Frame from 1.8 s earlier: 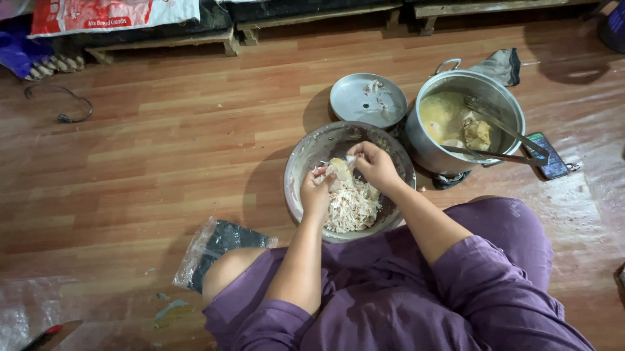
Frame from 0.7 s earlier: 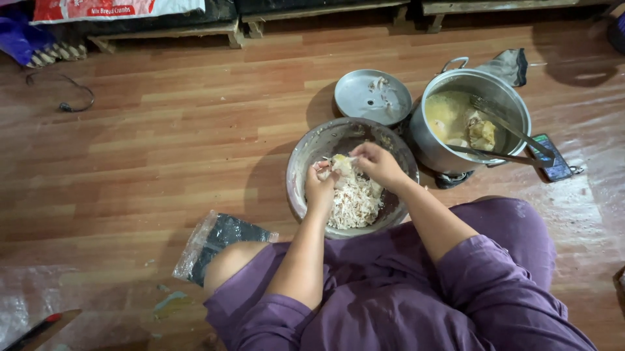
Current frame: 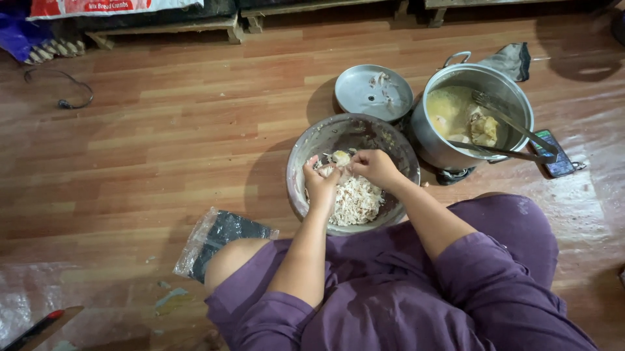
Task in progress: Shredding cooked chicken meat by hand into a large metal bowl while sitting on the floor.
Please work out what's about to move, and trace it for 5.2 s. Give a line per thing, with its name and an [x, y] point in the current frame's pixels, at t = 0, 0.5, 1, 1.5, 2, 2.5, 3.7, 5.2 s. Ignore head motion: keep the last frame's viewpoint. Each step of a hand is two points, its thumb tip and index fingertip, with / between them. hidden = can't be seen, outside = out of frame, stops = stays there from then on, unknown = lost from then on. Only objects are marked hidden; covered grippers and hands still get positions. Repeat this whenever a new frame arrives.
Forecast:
small white cooked chicken piece: [330, 171] [327, 169] [330, 168] [327, 169] [320, 169] [320, 170] [331, 169] [337, 159]
left hand: [343, 170]/[318, 158] [339, 169]/[319, 161] [343, 166]/[324, 159] [341, 168]/[321, 159] [335, 169]/[314, 160] [331, 172]/[312, 165] [347, 171]/[333, 160] [340, 164]/[333, 154]
right hand: [353, 169]/[351, 169] [354, 163]/[352, 163] [351, 167]/[351, 164] [356, 159]/[355, 157] [361, 153]/[357, 155] [363, 153]/[356, 151] [351, 166]/[351, 160] [348, 165]/[349, 160]

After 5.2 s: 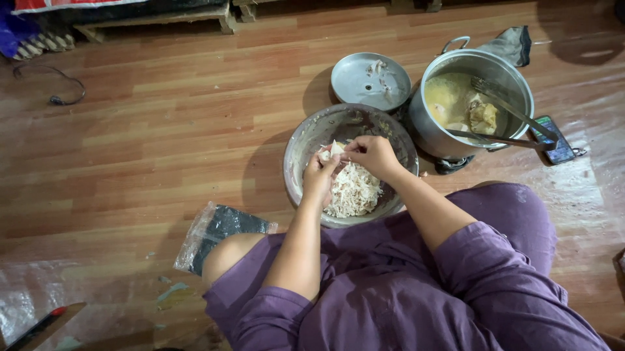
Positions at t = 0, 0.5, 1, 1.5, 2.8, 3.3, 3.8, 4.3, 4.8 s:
right hand: [345, 157]/[346, 153] [357, 145]/[355, 141] [346, 158]/[343, 152] [360, 146]/[359, 141] [352, 154]/[344, 148] [350, 158]/[343, 153] [345, 162]/[348, 159] [346, 164]/[346, 162] [365, 133]/[363, 123]

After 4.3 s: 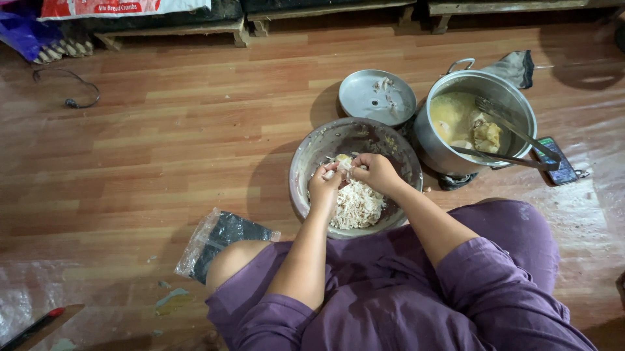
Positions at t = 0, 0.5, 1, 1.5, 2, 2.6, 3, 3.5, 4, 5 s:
small white cooked chicken piece: [338, 170] [331, 166] [344, 166] [342, 164] [345, 165] [338, 168] [332, 173] [332, 171] [348, 165] [351, 162]
right hand: [352, 175]/[353, 173] [372, 145]/[371, 136] [357, 173]/[356, 170] [361, 164]/[358, 160] [381, 155]/[376, 151] [380, 152]/[377, 151] [362, 162]/[361, 164] [367, 164]/[366, 161] [357, 172]/[356, 166] [355, 170]/[356, 157]

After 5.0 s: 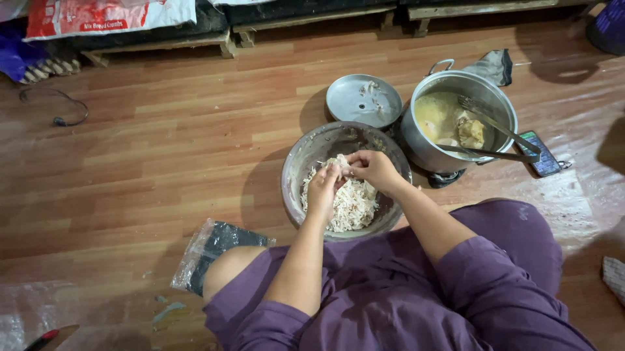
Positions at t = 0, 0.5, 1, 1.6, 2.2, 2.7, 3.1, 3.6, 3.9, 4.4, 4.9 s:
small white cooked chicken piece: [340, 165] [330, 172] [331, 169] [330, 170] [324, 176] [324, 175] [320, 173] [330, 169] [329, 171] [329, 172] [323, 176]
left hand: [331, 166]/[335, 169] [338, 171]/[330, 164] [335, 173]/[325, 156] [332, 177]/[326, 164] [331, 174]/[329, 172] [329, 173]/[322, 168] [324, 173]/[318, 167] [328, 171]/[324, 167] [327, 174]/[325, 170] stops
right hand: [344, 173]/[344, 160] [347, 162]/[348, 156] [343, 176]/[342, 169] [339, 174]/[337, 166] [351, 162]/[348, 162] [354, 157]/[349, 156] [351, 161]/[346, 161] [341, 173]/[340, 169] [346, 168]/[339, 163] [336, 174]/[330, 169] [345, 168]/[343, 163]

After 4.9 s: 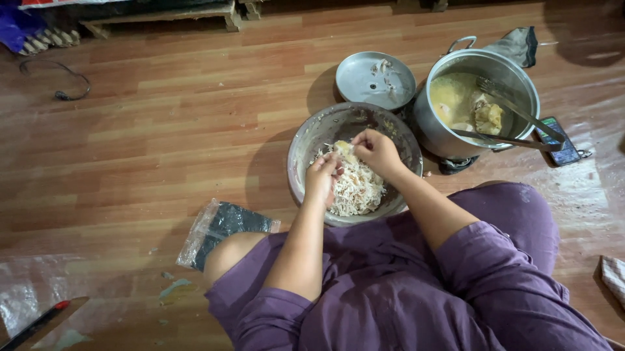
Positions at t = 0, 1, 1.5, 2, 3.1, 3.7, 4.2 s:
small white cooked chicken piece: [332, 159] [340, 157] [342, 154] [343, 152] hidden hidden hidden
large pale cooked chicken chunk: hidden hidden hidden hidden [376, 170] [375, 167] [355, 150]
left hand: [335, 155]/[336, 155] [339, 155]/[337, 153] [342, 156]/[336, 147] [338, 155]/[303, 140] [343, 171]/[327, 159] [337, 164]/[330, 162] [346, 167]/[330, 162]
right hand: [356, 152]/[353, 146] [348, 159]/[345, 156] [350, 160]/[349, 155] [354, 155]/[350, 147] [376, 172]/[376, 157] [368, 178]/[377, 160] [361, 158]/[361, 141]

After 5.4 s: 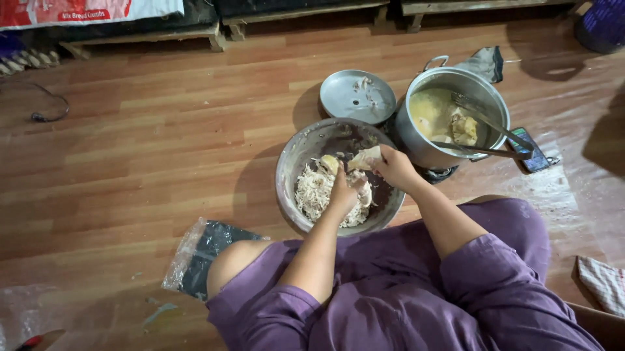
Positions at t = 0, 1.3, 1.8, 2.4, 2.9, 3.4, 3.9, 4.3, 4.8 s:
large pale cooked chicken chunk: [365, 159] [333, 166] [320, 167] [329, 169] stops
left hand: [365, 176]/[340, 166] [339, 166]/[333, 166] [310, 174]/[302, 168] [332, 173]/[321, 164] [320, 172]/[312, 166] [312, 167]/[312, 164] [330, 175]/[323, 165] [317, 169]/[316, 165] [319, 174]/[315, 167]
right hand: [374, 161]/[376, 164] [345, 167]/[341, 159] [351, 153]/[349, 141] [343, 171]/[344, 164] [342, 168]/[344, 159] [351, 160]/[348, 161] stops

